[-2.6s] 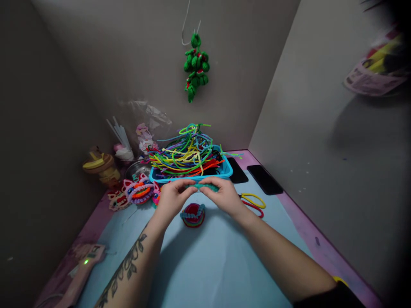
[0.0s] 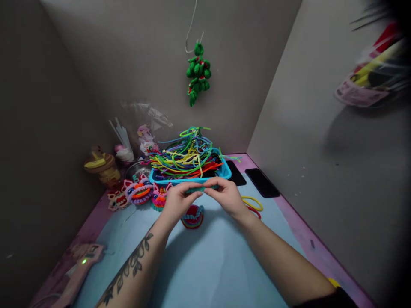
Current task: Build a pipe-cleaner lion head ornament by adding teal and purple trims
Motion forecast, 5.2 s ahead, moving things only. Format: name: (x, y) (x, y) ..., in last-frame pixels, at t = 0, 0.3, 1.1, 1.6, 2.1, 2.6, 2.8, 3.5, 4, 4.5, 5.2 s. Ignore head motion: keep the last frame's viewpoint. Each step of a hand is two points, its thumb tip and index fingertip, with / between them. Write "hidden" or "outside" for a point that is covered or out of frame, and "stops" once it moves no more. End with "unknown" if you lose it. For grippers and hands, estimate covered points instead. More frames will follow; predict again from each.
teal coiled pipe-cleaner trim: (200, 189) (198, 187) (200, 185) (201, 187) (199, 212) (198, 230) (199, 230) (194, 227) (194, 222) (190, 215) (189, 215)
red rainbow-striped pipe-cleaner lion head base: (192, 216) (192, 216) (192, 216) (192, 216) (192, 216) (192, 216) (192, 216) (192, 216) (192, 213) (190, 207) (189, 206)
left hand: (201, 192)/(201, 186) (197, 188)/(197, 184) (198, 190)/(197, 184) (195, 186)/(196, 182) (188, 215)/(186, 209) (185, 234)/(185, 230) (185, 232)/(185, 231) (183, 236)/(184, 233) (183, 231)/(183, 232) (181, 221)/(181, 222) (179, 218)/(179, 219)
right hand: (204, 188)/(205, 187) (207, 189)/(206, 188) (204, 189)/(203, 182) (207, 188)/(206, 186) (214, 211)/(210, 205) (210, 227)/(208, 222) (206, 235)/(201, 228) (202, 226)/(202, 226) (200, 221)/(204, 222) (198, 214)/(202, 217) (201, 216)/(200, 214)

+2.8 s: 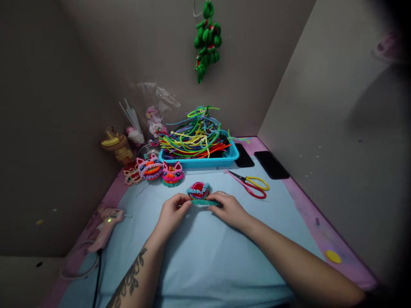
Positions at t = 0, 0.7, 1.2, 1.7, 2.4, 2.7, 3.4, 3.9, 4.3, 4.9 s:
teal coiled pipe-cleaner trim: (204, 202) (199, 200) (200, 196) (196, 190) (195, 190) (195, 189) (201, 180) (202, 181) (198, 182) (197, 184)
red rainbow-striped pipe-cleaner lion head base: (198, 191) (198, 191) (198, 189) (196, 184) (195, 183) (195, 183) (200, 174) (202, 174) (198, 177) (197, 178)
left hand: (191, 202)/(191, 202) (190, 207)/(191, 205) (189, 203)/(190, 204) (187, 194)/(188, 196) (186, 192)/(186, 194) (185, 191)/(186, 193) (192, 182)/(192, 184) (190, 177)/(192, 179) (189, 177)/(188, 180) (190, 179)/(188, 181)
right hand: (210, 207)/(206, 201) (207, 199)/(207, 200) (206, 195)/(209, 196) (203, 189)/(208, 192) (206, 191)/(205, 189) (208, 191)/(206, 191) (210, 181)/(210, 179) (212, 181)/(215, 181) (210, 184)/(212, 183) (209, 185)/(209, 183)

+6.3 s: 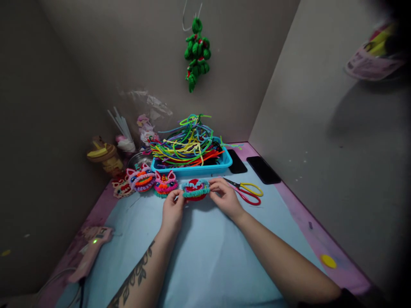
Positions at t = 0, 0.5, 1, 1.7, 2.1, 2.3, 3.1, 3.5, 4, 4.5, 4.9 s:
teal coiled pipe-cleaner trim: (196, 193) (199, 198) (200, 198) (199, 198) (202, 200) (199, 200) (201, 200) (198, 197) (202, 201) (198, 200) (197, 199)
red rainbow-striped pipe-cleaner lion head base: (195, 188) (198, 200) stops
left hand: (186, 192)/(184, 194) (183, 194)/(182, 196) (184, 194)/(184, 196) (190, 198)/(191, 195) (195, 202)/(198, 199) (194, 202)/(197, 198) (197, 205)/(199, 196) (192, 199)/(193, 196) (195, 204)/(199, 198) (192, 200)/(195, 199) (192, 200)/(195, 197)
right hand: (210, 193)/(209, 190) (217, 188)/(212, 187) (205, 201)/(201, 192) (210, 197)/(205, 197) (202, 202)/(197, 195) (204, 199)/(200, 198) (204, 201)/(199, 196) (207, 197)/(203, 197) (203, 201)/(199, 198) (205, 199)/(202, 201) (206, 199)/(202, 201)

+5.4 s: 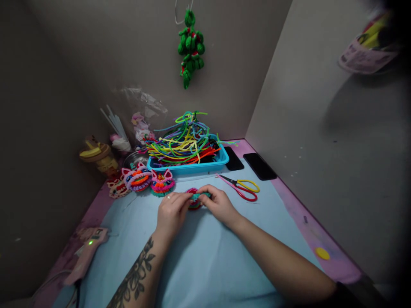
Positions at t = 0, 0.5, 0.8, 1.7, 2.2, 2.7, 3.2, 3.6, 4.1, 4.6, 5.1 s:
teal coiled pipe-cleaner trim: (196, 197) (195, 196) (196, 196) (194, 196) (194, 202) (195, 199) (195, 200) (193, 200) (195, 195) (196, 196) (191, 210)
left hand: (190, 200)/(192, 195) (190, 199)/(193, 195) (190, 199)/(192, 196) (191, 200)/(192, 193) (194, 202)/(199, 202) (193, 202)/(194, 195) (192, 201)/(195, 200) (194, 205)/(194, 194) (188, 199)/(188, 196) (192, 200)/(194, 196) (184, 212)/(184, 216)
right hand: (200, 196)/(198, 193) (198, 199)/(197, 196) (201, 196)/(200, 196) (199, 196)/(198, 193) (201, 201)/(196, 205) (197, 197)/(197, 197) (200, 201)/(197, 201) (197, 201)/(196, 197) (202, 196)/(199, 188) (202, 193)/(199, 192) (198, 209)/(195, 209)

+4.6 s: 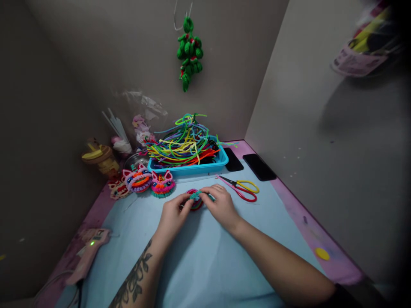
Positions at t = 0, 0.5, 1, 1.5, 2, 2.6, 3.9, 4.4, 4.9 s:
teal coiled pipe-cleaner trim: (196, 197) (191, 211) (193, 204) (196, 196) (196, 201) (195, 201) (213, 214) (210, 219) (194, 222)
red rainbow-striped pipe-cleaner lion head base: (193, 200) (189, 200) (191, 197) (188, 193) (189, 195) (190, 194) (194, 197) (193, 195) (195, 193)
left hand: (192, 201)/(193, 197) (183, 213)/(184, 217) (186, 201)/(186, 193) (189, 197)/(180, 189) (193, 198)/(183, 188) (195, 204)/(188, 188) (196, 204)/(188, 190) (197, 202)/(189, 192) (187, 196)/(180, 192)
right hand: (202, 194)/(199, 193) (198, 210)/(194, 210) (199, 204)/(197, 203) (203, 198)/(200, 195) (201, 199)/(195, 196) (199, 203)/(194, 202) (206, 196)/(204, 191) (202, 199)/(199, 190) (207, 187)/(205, 181)

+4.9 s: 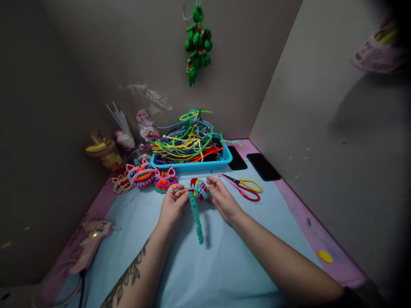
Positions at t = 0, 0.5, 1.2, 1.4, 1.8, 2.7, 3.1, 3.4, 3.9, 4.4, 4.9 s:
teal coiled pipe-cleaner trim: (196, 218) (200, 227) (193, 221) (191, 226) (189, 223) (210, 241) (210, 242) (207, 245) (217, 236) (207, 235) (203, 219)
red rainbow-striped pipe-cleaner lion head base: (199, 189) (206, 193) (206, 194) (205, 196) (205, 196) (204, 201) (205, 201) (204, 201) (205, 200) (205, 198) (202, 191)
left hand: (190, 193)/(183, 188) (194, 198)/(191, 196) (197, 198)/(197, 201) (198, 200)/(199, 204) (198, 202)/(201, 204) (200, 211)/(207, 208) (201, 212)/(205, 212) (200, 212)/(204, 212) (199, 209)/(200, 210) (199, 207)/(199, 209) (201, 200)/(200, 200)
right hand: (210, 184)/(208, 178) (209, 192)/(204, 183) (206, 195)/(204, 181) (207, 195)/(202, 184) (206, 193)/(203, 185) (205, 200)/(200, 190) (205, 200)/(200, 191) (204, 201)/(200, 191) (205, 199)/(201, 190) (204, 197)/(201, 189) (211, 184)/(208, 179)

